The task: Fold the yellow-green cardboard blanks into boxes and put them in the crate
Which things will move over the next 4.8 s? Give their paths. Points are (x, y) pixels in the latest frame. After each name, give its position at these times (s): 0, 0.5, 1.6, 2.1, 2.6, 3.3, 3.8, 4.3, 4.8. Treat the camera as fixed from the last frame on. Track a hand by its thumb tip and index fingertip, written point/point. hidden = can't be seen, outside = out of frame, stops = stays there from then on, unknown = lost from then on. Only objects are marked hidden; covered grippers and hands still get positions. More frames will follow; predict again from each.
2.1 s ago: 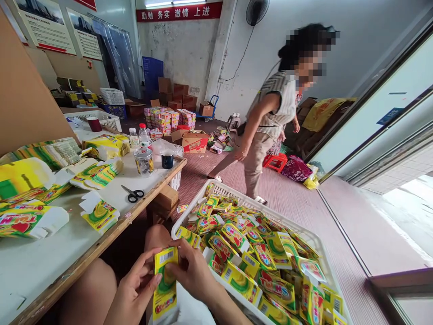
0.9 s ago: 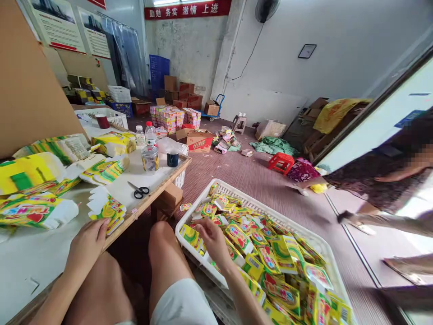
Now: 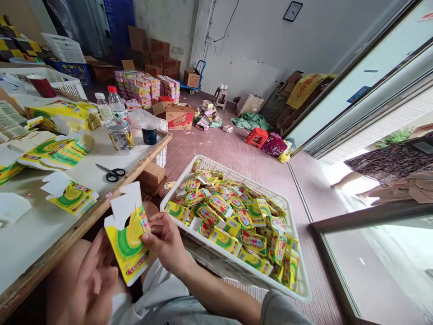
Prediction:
yellow-green cardboard box: (130, 238) (126, 245) (151, 258) (152, 255) (150, 257) (196, 164) hidden hidden hidden
yellow-green cardboard box: (71, 195) (71, 195) (71, 195) (71, 195) (71, 195) (71, 195) (71, 195) (69, 196) (145, 214)
left hand: (120, 261)/(115, 235) (121, 251)/(127, 231) (147, 258)/(138, 225) (152, 252)/(154, 224) (149, 253)/(149, 225) (113, 225)/(105, 206) (86, 211)/(89, 202) (70, 209)/(78, 207) (130, 237)/(128, 222)
right hand: (140, 236)/(147, 225) (131, 253)/(138, 238) (158, 234)/(157, 236) (160, 235)/(156, 225) (160, 236)/(157, 230) (203, 161)/(205, 159) (194, 170)/(195, 168) (154, 196)/(153, 197) (137, 217)/(137, 220)

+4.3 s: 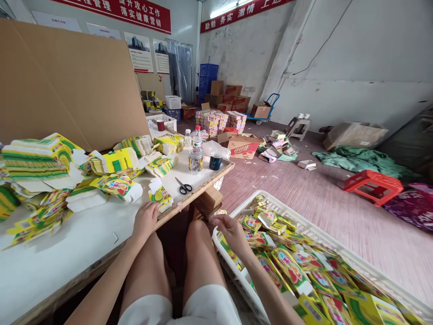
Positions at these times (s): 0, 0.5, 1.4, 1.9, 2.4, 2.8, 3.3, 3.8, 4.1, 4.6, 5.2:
yellow-green cardboard box: (160, 196) (205, 232) (184, 227) (184, 228) (177, 218) (146, 222) (172, 249) (185, 252) (184, 254) (192, 251) (196, 252)
left hand: (160, 205)/(162, 205) (191, 247)/(192, 233) (181, 231)/(180, 223) (178, 229)/(178, 223) (170, 227)/(166, 222) (147, 227)/(142, 224) (168, 253)/(178, 242) (185, 251)/(189, 245) (181, 245)/(184, 239) (188, 246)/(189, 237) (187, 249)/(182, 231)
right hand: (215, 219)/(212, 219) (201, 232)/(198, 235) (193, 229)/(185, 233) (194, 230)/(190, 239) (188, 213)/(185, 223) (167, 208)/(162, 200) (167, 237)/(167, 232) (189, 243)/(189, 236) (193, 246)/(190, 240) (197, 245)/(192, 245) (202, 246)/(203, 234)

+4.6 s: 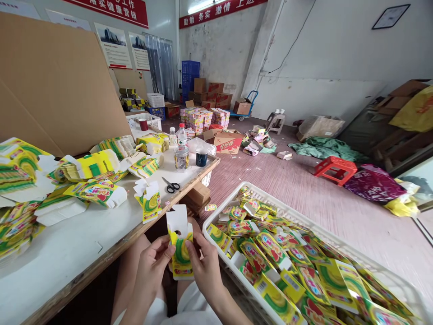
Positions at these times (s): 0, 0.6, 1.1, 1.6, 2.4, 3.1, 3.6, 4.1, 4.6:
yellow-green cardboard box: (181, 246) (184, 247) (193, 269) (196, 263) (192, 271) (199, 260) hidden hidden hidden
white plastic crate of folded boxes: (295, 265) (295, 265) (295, 265) (295, 265) (295, 265) (295, 265) (300, 274) (307, 269) (338, 279)
left hand: (176, 243)/(178, 234) (176, 245)/(170, 228) (186, 263)/(183, 231) (191, 260)/(197, 235) (189, 258)/(194, 236) (195, 249)/(196, 234) (218, 245)/(207, 216) (228, 232)/(214, 208) (259, 274)/(239, 228)
right hand: (186, 240)/(181, 241) (190, 240)/(191, 228) (202, 240)/(198, 227) (203, 251)/(201, 237) (198, 247)/(197, 243) (210, 238)/(208, 241) (294, 291)/(296, 278) (294, 282)/(305, 270) (348, 298)/(358, 287)

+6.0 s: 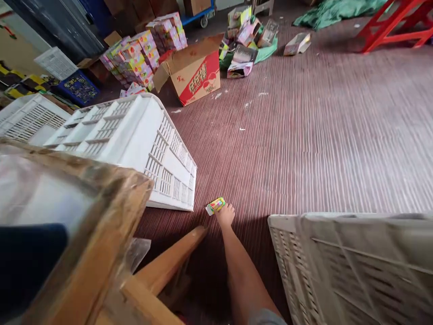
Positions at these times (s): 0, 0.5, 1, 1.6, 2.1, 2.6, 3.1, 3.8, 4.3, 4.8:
yellow-green cardboard box: (216, 206) (213, 209) outside hidden hidden hidden hidden hidden hidden hidden

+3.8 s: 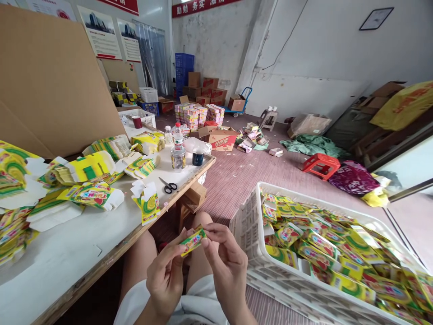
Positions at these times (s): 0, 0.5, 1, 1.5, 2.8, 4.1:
yellow-green cardboard box: (193, 241) (199, 254) (197, 253) (193, 253) (193, 261) (219, 238)
left hand: (181, 252)/(185, 246) (188, 241)/(191, 230) (188, 247)/(187, 236) (195, 263)/(192, 244) (189, 267)/(189, 252) (198, 234)/(200, 210)
right hand: (204, 238)/(203, 236) (204, 233)/(206, 225) (195, 237)/(194, 230) (198, 249)/(196, 224) unknown

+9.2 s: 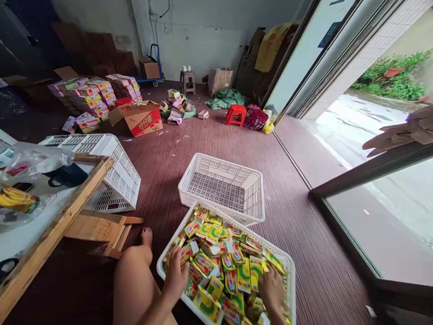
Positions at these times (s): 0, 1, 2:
white plastic crate of folded boxes: (227, 271) (211, 243) hidden
empty white plastic crate: (222, 189) (225, 180) outside
right hand: (252, 267)/(254, 260) (232, 173)/(234, 169) outside

